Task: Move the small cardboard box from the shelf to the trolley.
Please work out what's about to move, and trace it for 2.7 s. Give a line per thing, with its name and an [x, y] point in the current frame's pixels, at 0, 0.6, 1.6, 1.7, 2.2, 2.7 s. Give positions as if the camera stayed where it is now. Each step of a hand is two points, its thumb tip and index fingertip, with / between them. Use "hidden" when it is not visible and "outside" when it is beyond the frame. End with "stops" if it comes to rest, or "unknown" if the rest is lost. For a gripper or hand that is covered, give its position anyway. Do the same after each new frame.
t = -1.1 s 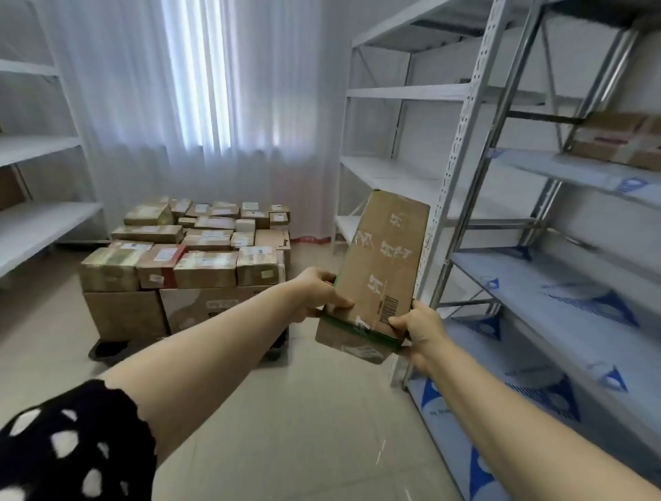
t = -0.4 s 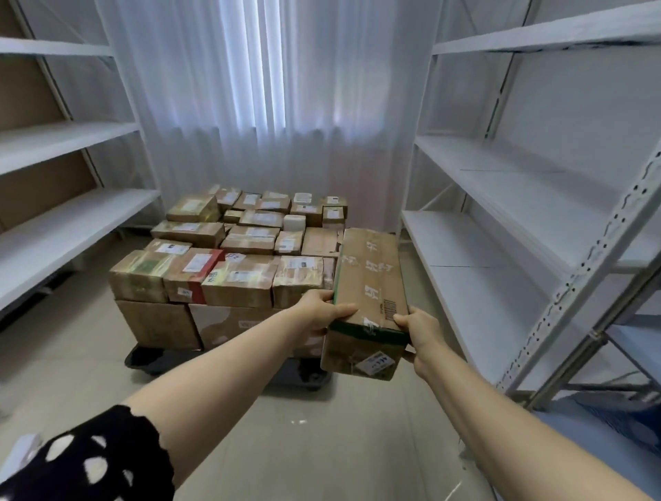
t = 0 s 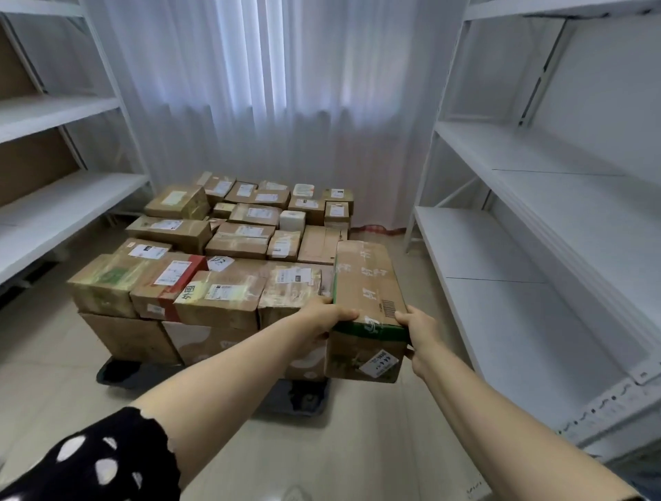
long cardboard box with green tape: [368, 307] [349, 221] [249, 219] [242, 224] [243, 238] [229, 244]
left hand: [358, 311]/[345, 310] [345, 226]/[337, 226] [259, 232]/[256, 237] [251, 239]/[247, 239] [252, 249]/[248, 247] [252, 252]/[241, 260]
right hand: [396, 313]/[390, 305] [368, 227]/[369, 225] [273, 221]/[271, 217] [266, 226]/[265, 222] [268, 238]/[263, 234] [257, 242]/[255, 238]

